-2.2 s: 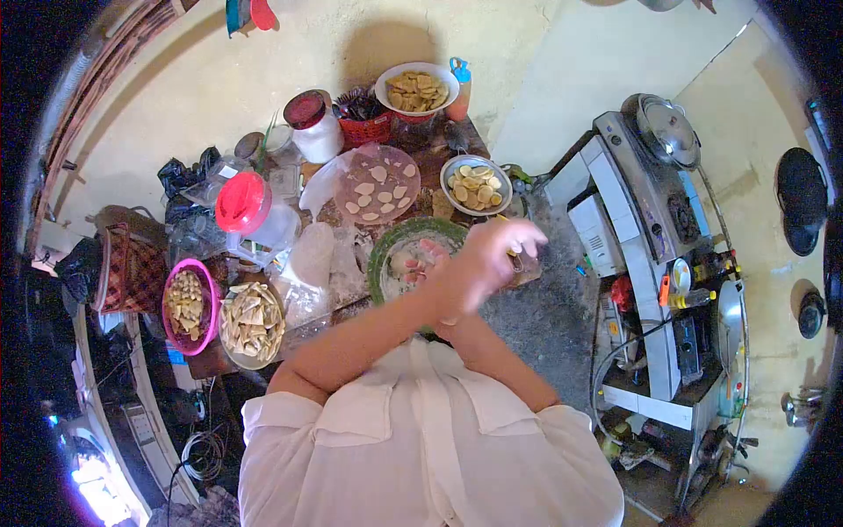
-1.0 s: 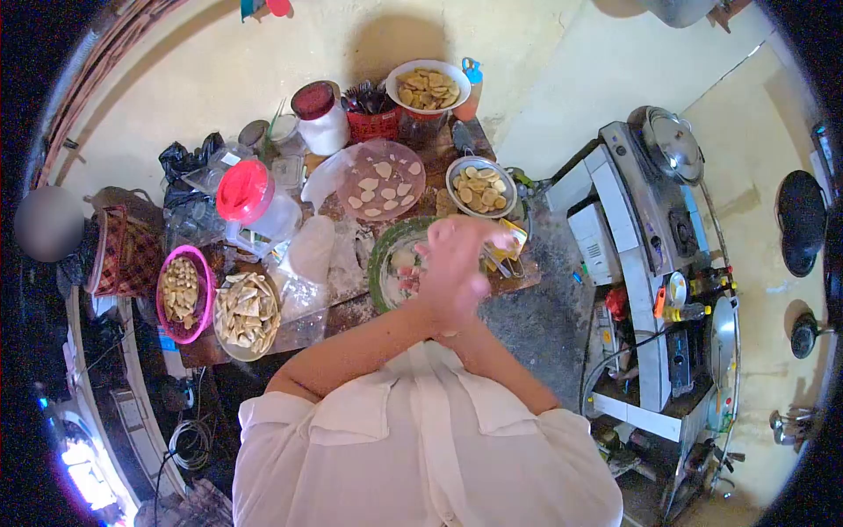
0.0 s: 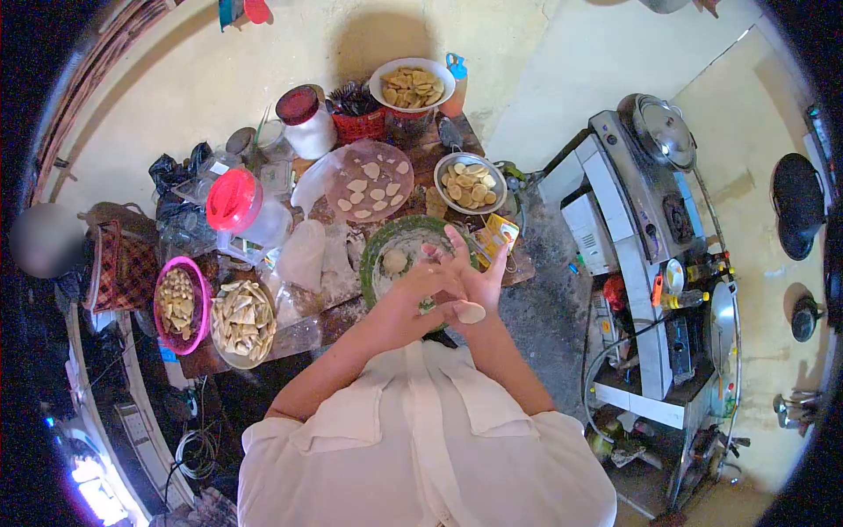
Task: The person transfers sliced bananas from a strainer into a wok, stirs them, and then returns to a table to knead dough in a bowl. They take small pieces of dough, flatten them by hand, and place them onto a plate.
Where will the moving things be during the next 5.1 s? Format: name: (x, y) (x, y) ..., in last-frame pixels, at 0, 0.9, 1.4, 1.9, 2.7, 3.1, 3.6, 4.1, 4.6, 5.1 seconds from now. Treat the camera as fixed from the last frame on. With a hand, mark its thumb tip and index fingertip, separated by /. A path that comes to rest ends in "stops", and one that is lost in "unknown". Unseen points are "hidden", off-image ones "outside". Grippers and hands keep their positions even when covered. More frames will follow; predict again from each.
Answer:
flattened dough disc: (470, 312) (371, 239) (367, 177) hidden hidden hidden hidden hidden hidden hidden
lump of dough: (394, 261) (394, 261) (394, 261) (394, 261) (399, 252) (410, 258) (442, 267) (437, 276) (392, 279) hidden
flattened dough disc: hidden hidden hidden hidden hidden hidden hidden hidden (463, 269) (430, 278)
left hand: (458, 311)/(460, 293) (366, 244)/(371, 239) (375, 178)/(373, 176) (390, 170)/(391, 165) (359, 263)/(360, 251) (397, 268)/(395, 242) (421, 278)/(426, 249) (416, 287)/(415, 267) (397, 290)/(395, 272) (425, 287)/(427, 267)
right hand: (511, 245)/(448, 227) (493, 274)/(474, 272) (491, 287)/(473, 287) (484, 291)/(474, 293) (400, 257)/(404, 241) (420, 256)/(407, 245) (455, 254)/(432, 260) (432, 273)/(429, 261) (478, 262)/(469, 249) (459, 228)/(423, 222)

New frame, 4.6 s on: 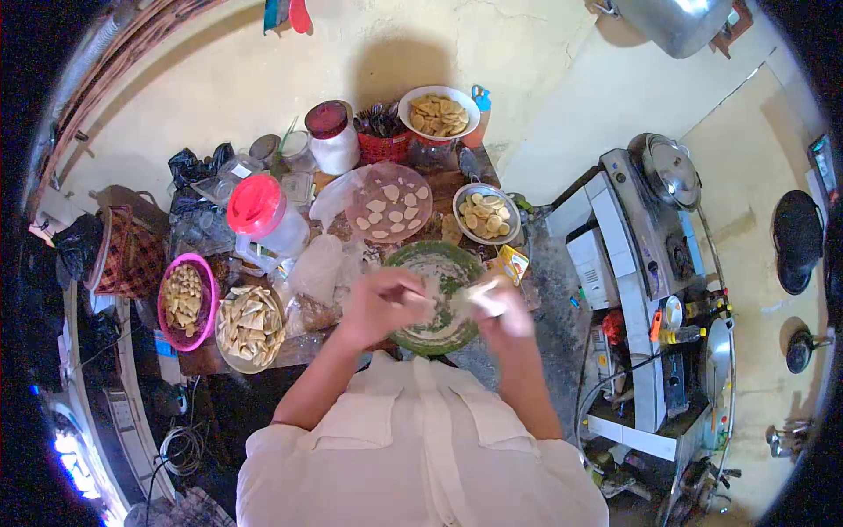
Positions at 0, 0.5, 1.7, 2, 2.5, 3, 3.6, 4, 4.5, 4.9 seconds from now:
flattened dough disc: (482, 295) (450, 302) (471, 317) (477, 321) hidden hidden (471, 321) hidden hidden hidden
left hand: (420, 310)/(420, 293) (445, 310)/(449, 291) (511, 366)/(547, 301) (507, 292)/(517, 258) (520, 364)/(541, 318) (524, 326)/(545, 282) (438, 231)/(511, 228) (511, 378)/(539, 309) (479, 254)/(508, 248) (485, 296)/(493, 234)
right hand: (497, 290)/(488, 277) (481, 257)/(446, 248) (458, 260)/(427, 253) (473, 265)/(431, 259) (454, 270)/(423, 264) (484, 262)/(433, 253) (475, 265)/(433, 258) (453, 270)/(428, 259) (490, 266)/(436, 257) (461, 290)/(444, 286)

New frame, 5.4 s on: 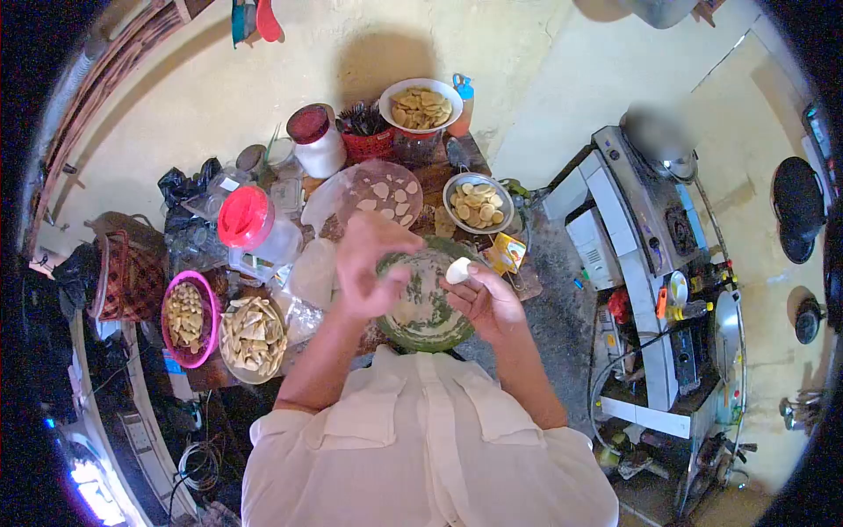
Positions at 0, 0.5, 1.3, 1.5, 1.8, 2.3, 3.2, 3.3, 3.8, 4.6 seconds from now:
flattened dough disc: (458, 270) (449, 273) (496, 302) hidden hidden hidden hidden hidden (477, 335) (481, 335)
left hand: (410, 275)/(412, 245) (435, 289)/(440, 271) (488, 307)/(499, 284) (496, 298)/(506, 268) (545, 349)/(569, 288) (532, 394)/(566, 314) (532, 379)/(564, 300) (527, 396)/(571, 316) (448, 262)/(529, 238) (526, 307)/(555, 255)
right hand: (474, 270)/(458, 264) (458, 275)/(448, 269) (504, 241)/(449, 222) (497, 244)/(441, 225) (454, 247)/(396, 245) (470, 248)/(415, 243) (446, 254)/(399, 257) (452, 257)/(403, 255) (476, 261)/(424, 252) (454, 267)/(425, 255)

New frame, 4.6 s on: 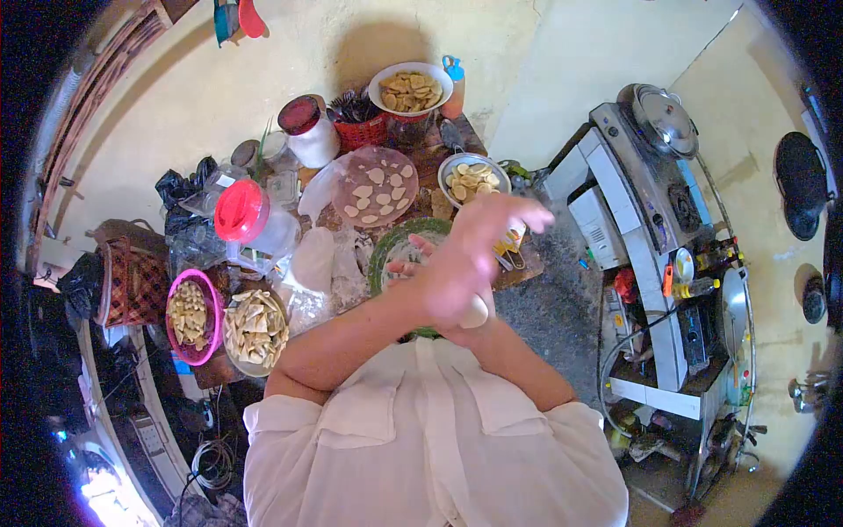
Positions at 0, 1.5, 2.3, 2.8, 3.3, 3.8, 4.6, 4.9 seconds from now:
flattened dough disc: (474, 312) hidden (478, 304) (467, 303) (460, 300) (428, 274) (355, 200) (358, 176)
left hand: (513, 276)/(546, 223) (540, 346)/(570, 268) (460, 304)/(476, 276) (448, 305)/(451, 282) (447, 301)/(446, 291) (420, 274)/(421, 267) (359, 203)/(356, 201) (359, 172)/(357, 172)
right hand: (445, 244)/(417, 235) (455, 244)/(401, 234) (481, 229)/(418, 229) (490, 232)/(432, 224) (486, 227)/(433, 221) (434, 266)/(427, 265) (449, 249)/(440, 245) (456, 261)/(448, 259)

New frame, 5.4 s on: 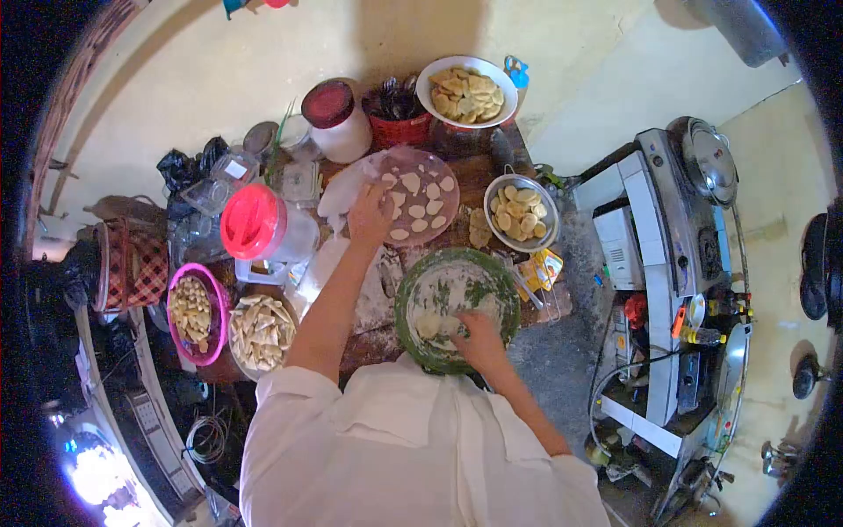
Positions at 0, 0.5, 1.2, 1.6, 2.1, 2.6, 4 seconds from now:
lump of dough: (429, 324) (431, 311) (458, 326) (454, 333) (459, 347) (464, 361) hidden
small dough piece: hidden hidden hidden hidden (546, 333) (495, 312) hidden
left hand: (388, 198)/(384, 183) (427, 324)/(426, 300) (463, 337)/(464, 310) (463, 344)/(465, 323) (444, 323)/(442, 306) (474, 335)/(479, 305) (542, 491)/(611, 422)
right hand: (456, 334)/(459, 315) (440, 319)/(441, 304) (473, 323)/(471, 307) (469, 329)/(471, 316) (546, 328)/(542, 312) (506, 318)/(507, 306) (513, 297)/(448, 308)

